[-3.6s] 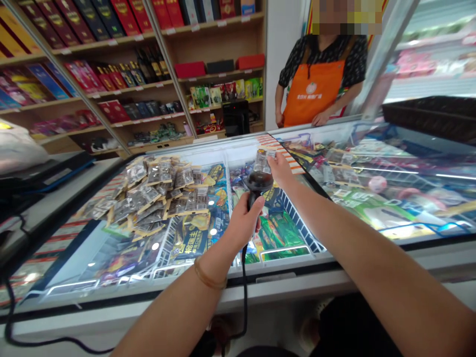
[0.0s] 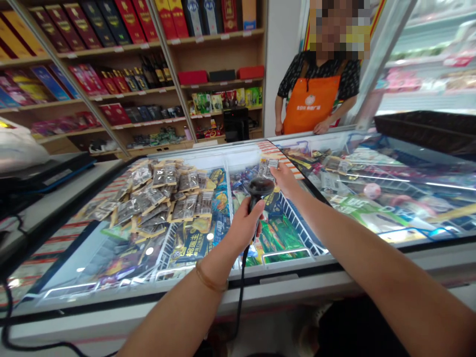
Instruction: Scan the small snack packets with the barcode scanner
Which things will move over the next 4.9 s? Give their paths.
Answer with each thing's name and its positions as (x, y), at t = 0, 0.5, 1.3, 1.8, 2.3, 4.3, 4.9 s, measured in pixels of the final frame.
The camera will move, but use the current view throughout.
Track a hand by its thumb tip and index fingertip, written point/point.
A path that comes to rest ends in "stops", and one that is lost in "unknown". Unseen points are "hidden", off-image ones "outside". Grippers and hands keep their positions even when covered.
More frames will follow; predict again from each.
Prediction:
black and yellow barcode scanner: (258, 194) (170, 204) (166, 204) (258, 185) (264, 190) (176, 202) (102, 251)
small clear snack packet with tan edges: (251, 172) (232, 175) hidden hidden hidden hidden hidden
small clear snack packet with tan edges: hidden hidden hidden hidden (321, 162) (250, 171) (185, 195)
left hand: (267, 199)/(260, 207) (176, 201)/(178, 211) (171, 198)/(175, 208) (268, 183)/(262, 193) (274, 190)/(266, 200) (181, 201)/(187, 211) (97, 252)/(123, 249)

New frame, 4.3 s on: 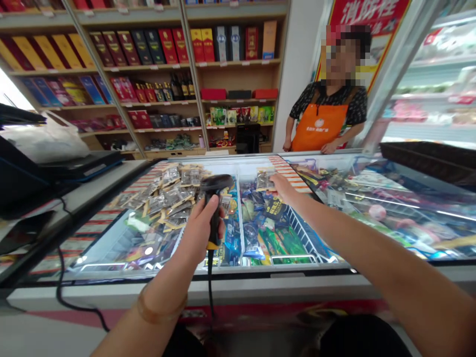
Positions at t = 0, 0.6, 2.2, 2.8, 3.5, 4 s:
black and yellow barcode scanner: (213, 196) (156, 227) (277, 196) (303, 194) (317, 193) (323, 195)
small clear snack packet with tan edges: (265, 180) (207, 195) hidden hidden hidden hidden
small clear snack packet with tan edges: hidden hidden (227, 205) (227, 205) (252, 203) (280, 187)
left hand: (221, 195)/(219, 205) (158, 226)/(166, 230) (279, 190)/(278, 199) (280, 199)/(276, 195) (254, 205)/(244, 198) (275, 184)/(270, 182)
right hand: (265, 178)/(264, 180) (206, 192)/(212, 196) unknown

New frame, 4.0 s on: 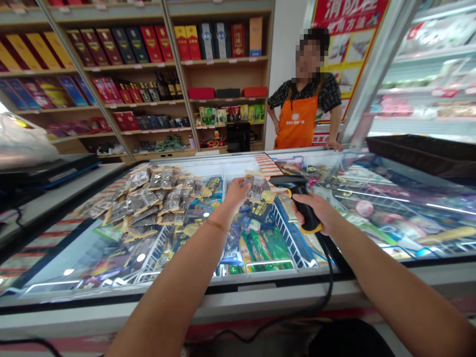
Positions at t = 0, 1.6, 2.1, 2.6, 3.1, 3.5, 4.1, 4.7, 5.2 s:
black and yellow barcode scanner: (299, 194) (319, 188) (374, 186) (316, 180) (273, 194) (278, 195) (285, 192) (281, 193) (274, 198)
small clear snack packet with tan edges: (256, 187) (263, 175) hidden hidden hidden hidden hidden hidden hidden
small clear snack packet with tan edges: hidden hidden hidden hidden hidden hidden (253, 193) (248, 180) (239, 177)
left hand: (253, 184)/(248, 183) (258, 177)/(256, 175) unknown
right hand: (290, 196)/(295, 204) (308, 194)/(316, 194) (359, 189)/(364, 189) (303, 183)/(311, 183) (262, 197)/(270, 197) (268, 200)/(276, 199) (274, 196)/(281, 194) (271, 193)/(278, 197) (265, 200)/(272, 206)

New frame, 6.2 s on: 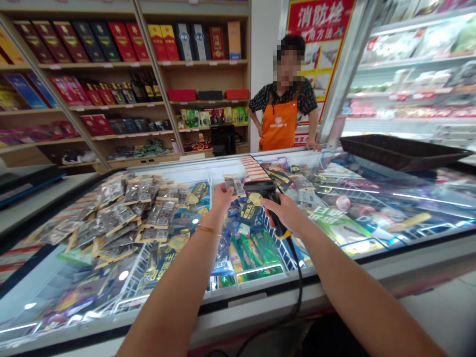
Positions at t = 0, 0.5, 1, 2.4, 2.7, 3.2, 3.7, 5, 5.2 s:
black and yellow barcode scanner: (269, 198) (345, 183) (320, 183) (267, 199) (269, 200) (266, 203) (268, 200) (319, 189) (305, 195)
small clear snack packet with tan edges: hidden hidden hidden (212, 184) (231, 182) (232, 184) (232, 185) hidden hidden
right hand: (259, 200)/(266, 203) (331, 180)/(339, 188) (308, 181)/(316, 187) (257, 200)/(266, 204) (258, 200)/(267, 205) (257, 206)/(265, 210) (260, 204)/(267, 208) (310, 187)/(315, 191) (295, 198)/(300, 200)

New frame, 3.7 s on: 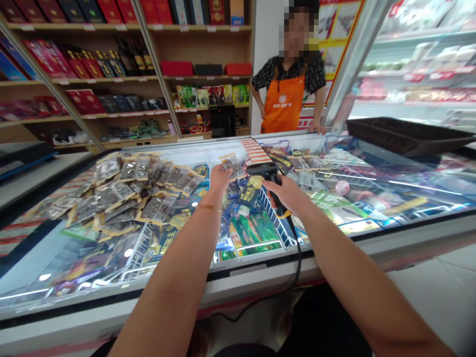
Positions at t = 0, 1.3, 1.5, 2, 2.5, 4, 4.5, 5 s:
black and yellow barcode scanner: (270, 180) (322, 170) (308, 177) (283, 178) (286, 182) (292, 179) (344, 165) (335, 171)
small clear snack packet with tan edges: hidden hidden hidden hidden (226, 161) (250, 165) hidden hidden
left hand: (234, 172)/(232, 168) (264, 165)/(261, 158) (223, 175)/(216, 168) (195, 183)/(187, 175) (225, 166)/(222, 161) (248, 168)/(246, 163) unknown
right hand: (262, 184)/(269, 188) (313, 169)/(318, 173) (297, 179)/(302, 182) (272, 180)/(280, 184) (276, 184)/(282, 186) (283, 182)/(288, 184) (333, 162)/(339, 170) (324, 169)/(330, 174)

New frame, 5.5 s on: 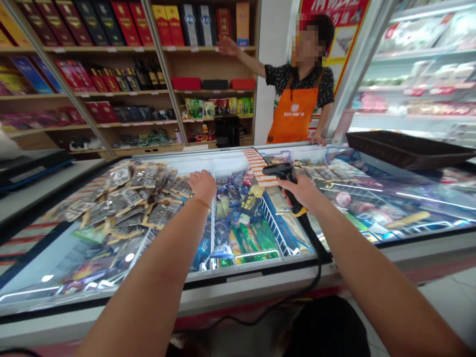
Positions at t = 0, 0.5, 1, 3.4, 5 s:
black and yellow barcode scanner: (287, 181) (281, 188) (280, 189) (295, 181) (274, 193)
left hand: (212, 180)/(208, 175) (198, 178)/(196, 174) unknown
right hand: (277, 183)/(284, 186) (271, 190)/(279, 193) (271, 192)/(278, 194) (284, 180)/(292, 183) (265, 195)/(272, 198)

